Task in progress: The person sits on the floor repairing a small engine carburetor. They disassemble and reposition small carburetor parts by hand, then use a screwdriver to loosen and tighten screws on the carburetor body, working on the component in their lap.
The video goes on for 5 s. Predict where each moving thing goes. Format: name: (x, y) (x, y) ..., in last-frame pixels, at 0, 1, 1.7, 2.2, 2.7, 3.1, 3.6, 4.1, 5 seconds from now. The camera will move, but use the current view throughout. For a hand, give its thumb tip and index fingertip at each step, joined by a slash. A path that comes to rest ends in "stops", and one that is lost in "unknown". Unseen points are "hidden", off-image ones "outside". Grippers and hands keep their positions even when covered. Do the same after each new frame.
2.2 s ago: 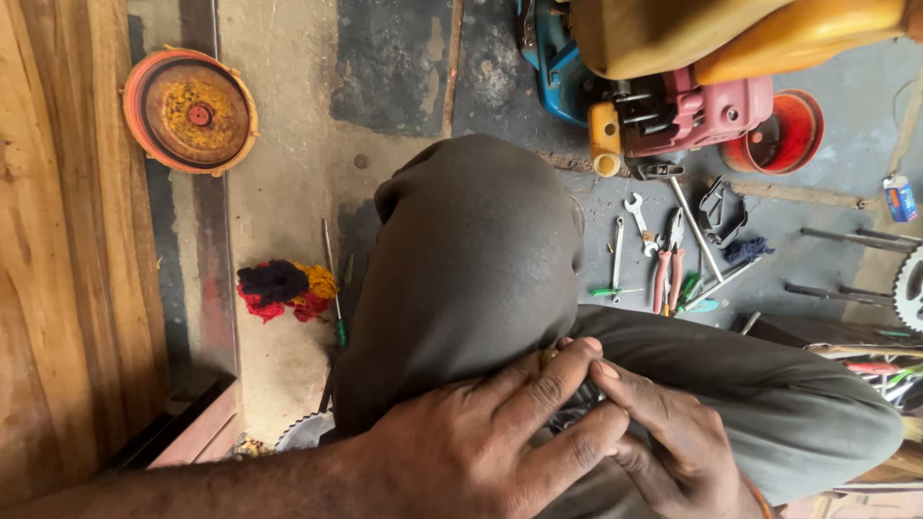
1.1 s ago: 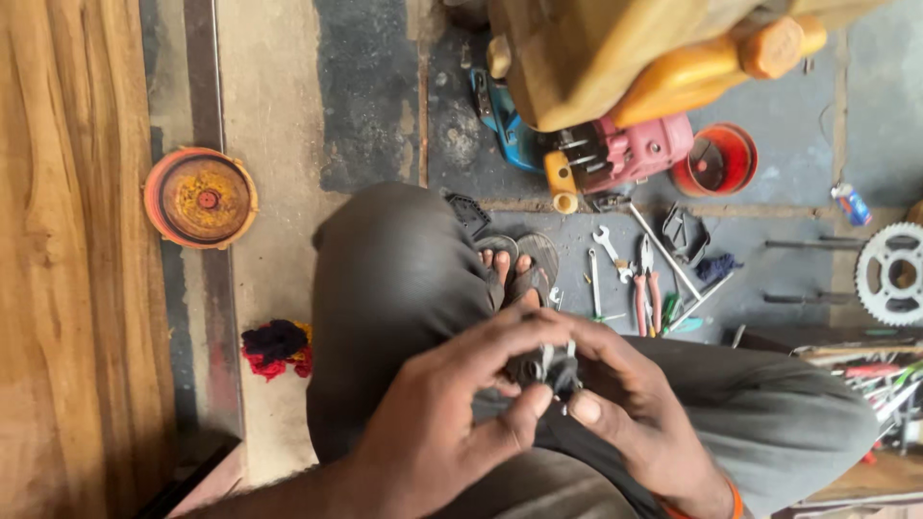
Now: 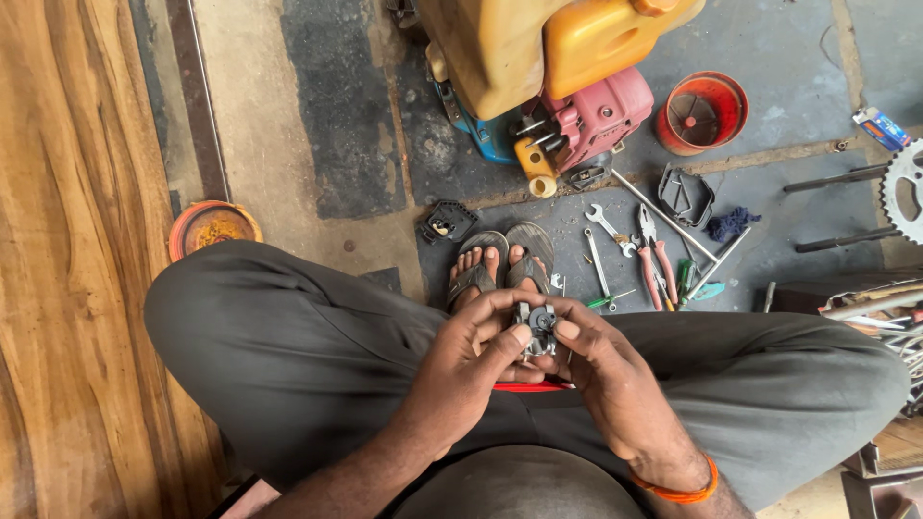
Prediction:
small metal carburetor: (537, 329) (548, 324) (552, 321) (552, 321) (548, 318) (555, 322) (555, 324) stops
left hand: (524, 328)/(540, 307) (539, 327)/(564, 293) (544, 350)/(559, 284) (541, 351)/(556, 290) (541, 335)/(555, 293) (542, 332)/(562, 293) (543, 333)/(563, 297) (545, 346)/(562, 290) (544, 343)/(566, 291)
right hand: (568, 329)/(532, 311) (575, 328)/(548, 298) (578, 341)/(571, 295) (568, 361)/(583, 311) (577, 344)/(578, 308) (582, 332)/(578, 308) (581, 335)/(578, 311) (585, 347)/(582, 314) (574, 373)/(586, 310)

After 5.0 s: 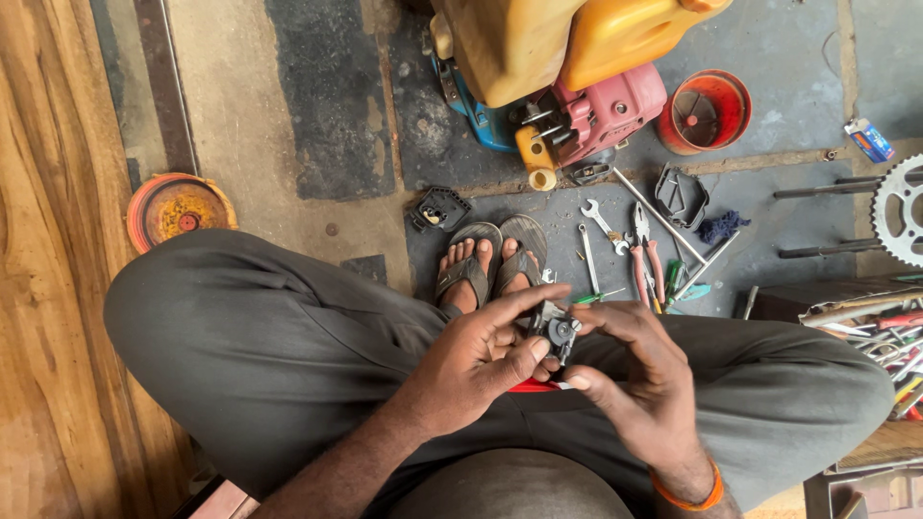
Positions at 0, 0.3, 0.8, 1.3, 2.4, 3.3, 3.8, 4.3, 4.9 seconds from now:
small metal carburetor: (555, 332) (550, 325) (558, 332) (560, 340) (545, 315) (553, 324) (462, 225) (446, 223) (498, 241)
left hand: (544, 347)/(565, 292) (543, 348)/(559, 293) (549, 353)/(561, 292) (548, 354)/(568, 295) (538, 344)/(550, 289) (550, 357)/(550, 268) (470, 265)/(473, 201) (446, 247)/(441, 194) (501, 271)/(499, 212)
right hand: (570, 376)/(585, 313) (560, 369)/(583, 319) (577, 361)/(583, 313) (586, 343)/(582, 324) (565, 367)/(591, 319) (570, 369)/(596, 311) (660, 224)/(663, 212) (592, 251)/(590, 255) (596, 259)/(597, 261)

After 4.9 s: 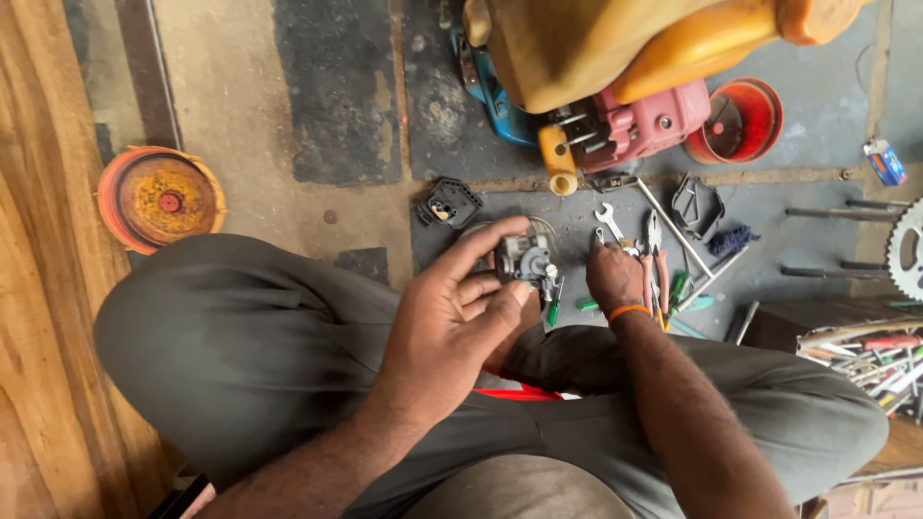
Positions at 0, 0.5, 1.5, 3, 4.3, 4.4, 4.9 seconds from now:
small metal carburetor: (525, 259) (537, 261) (548, 288) (552, 295) (521, 295) stops
small screw: hidden hidden (579, 284) hidden (534, 290) stops
left hand: (527, 293)/(526, 227) (539, 290)/(545, 221) (553, 312)/(560, 257) (560, 319)/(569, 258) (518, 316)/(529, 269) (515, 319)/(532, 263) (515, 318)/(525, 271)
right hand: (595, 255)/(596, 256) (580, 231)/(580, 224) (594, 306)/(596, 280) (584, 306)/(605, 283) (603, 258)/(608, 250) (611, 270)/(603, 267) (600, 250)/(613, 251)

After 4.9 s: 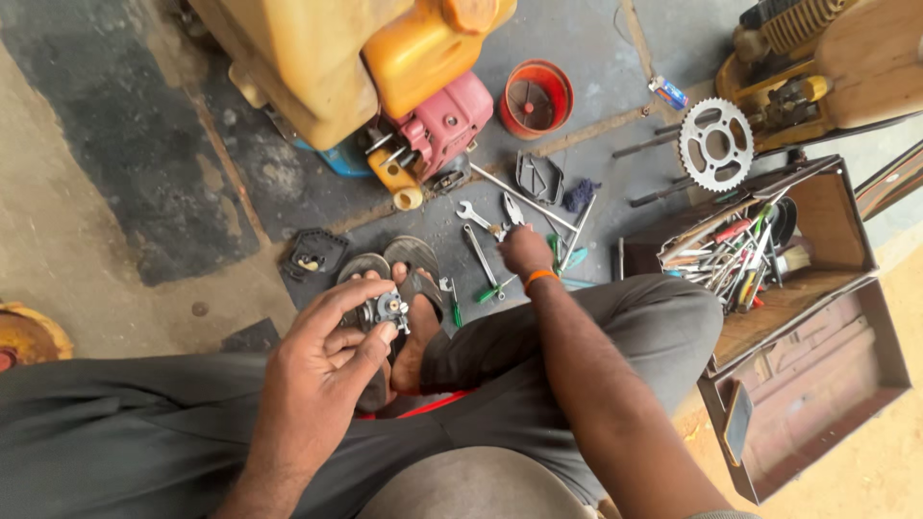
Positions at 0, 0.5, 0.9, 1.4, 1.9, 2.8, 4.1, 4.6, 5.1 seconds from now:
small metal carburetor: (385, 311) (398, 305) (402, 308) (400, 304) (380, 298) (371, 295) (392, 308) stops
long screwdriver with green handle and yellow shaft: (555, 254) (551, 271) (544, 232) (534, 206) (557, 254) (566, 263) (585, 302) (592, 308) (596, 305)
small screw: (394, 306) (408, 300) (411, 303) (404, 296) (396, 288) (392, 287) (410, 298) stops
left hand: (388, 333)/(383, 287) (401, 328)/(399, 278) (403, 328)/(402, 279) (406, 325)/(399, 274) (395, 308)/(387, 265) (387, 305)/(369, 259) (409, 320)/(401, 279) (417, 323)/(404, 281) (415, 315)/(398, 282)
right hand: (490, 242)/(503, 238) (542, 241)/(562, 241) (537, 192)/(551, 182) (565, 179)/(565, 160) (697, 252)/(668, 234) (685, 271)/(672, 246) (685, 299)/(677, 262) (682, 313)/(676, 272) (685, 314)/(682, 268)

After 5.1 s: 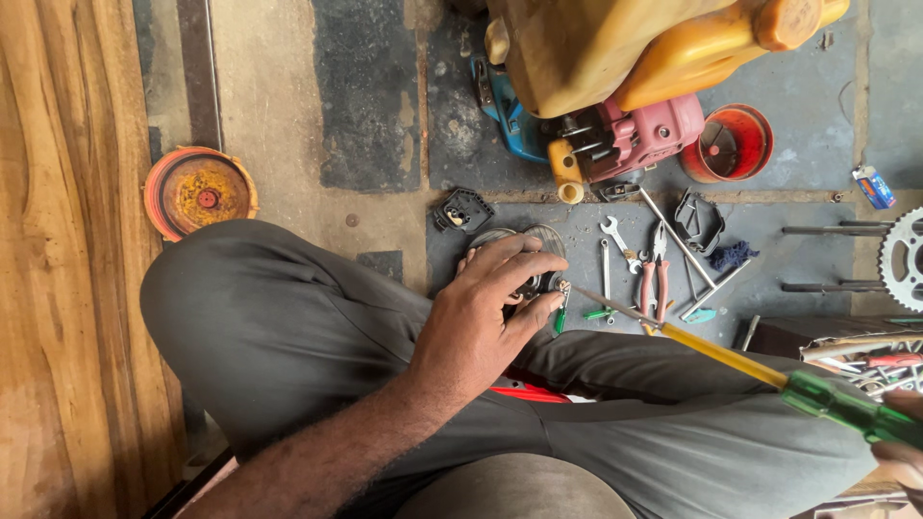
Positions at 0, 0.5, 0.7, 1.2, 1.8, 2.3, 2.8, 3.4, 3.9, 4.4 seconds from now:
small metal carburetor: (539, 287) (542, 289) (540, 291) (517, 267) (491, 204) (488, 224) (483, 221) (501, 223) (500, 237) (504, 244)
long screwdriver with green handle and yellow shaft: (753, 371) (748, 369) (744, 371) (703, 351) (686, 298) (656, 310) (632, 316) (658, 322) (650, 342) (661, 344)
small screw: (564, 285) (566, 287) (564, 293) (536, 273) (520, 206) (511, 222) (503, 236) (522, 235) (522, 247) (524, 255)
left hand: (561, 304)/(558, 267) (559, 306)/(559, 269) (556, 309)/(557, 274) (527, 287)/(533, 247) (505, 218)/(512, 177) (497, 238)/(508, 194) (491, 247)/(499, 206) (510, 246)/(520, 207) (517, 262)/(520, 225) (514, 270)/(522, 224)
right hand: (852, 423)/(857, 374) (843, 423)/(848, 369) (831, 423)/(840, 370) (782, 421)/(803, 368) (743, 359)/(786, 310) (710, 378)/(726, 320) (650, 365)/(657, 310) (672, 372)/(673, 312) (665, 361)/(669, 342) (673, 391)/(675, 333)

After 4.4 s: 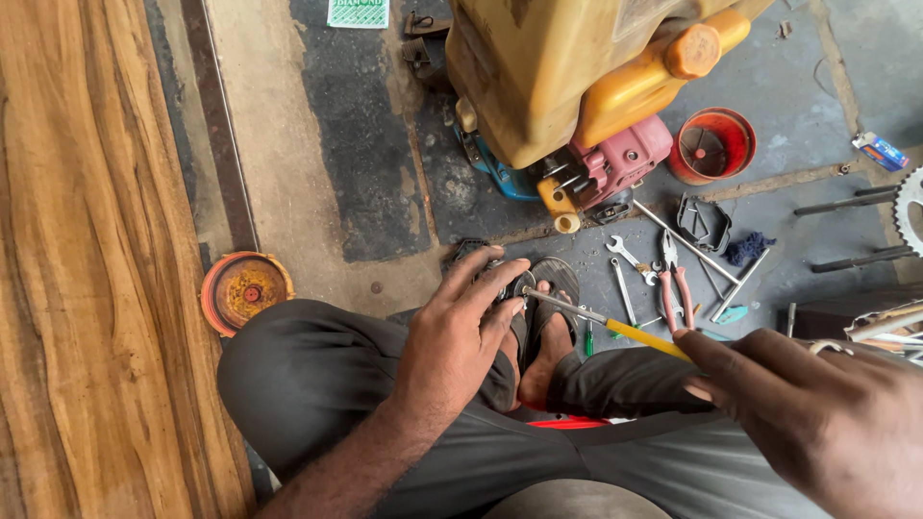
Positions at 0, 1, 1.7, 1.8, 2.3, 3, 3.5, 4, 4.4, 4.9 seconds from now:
long screwdriver with green handle and yellow shaft: (678, 352) (682, 360) (680, 368) (683, 368) (686, 367) (685, 366) (687, 359) (689, 358) (691, 368) (689, 368)
right hand: (700, 397)/(688, 339) (705, 372)/(700, 344) (700, 381)/(688, 356) (704, 385)/(703, 373) (706, 371)/(700, 377) (690, 410)/(687, 365) (693, 405)/(691, 355) (702, 398)/(715, 349) (698, 400)/(704, 355) (699, 368)/(694, 370)

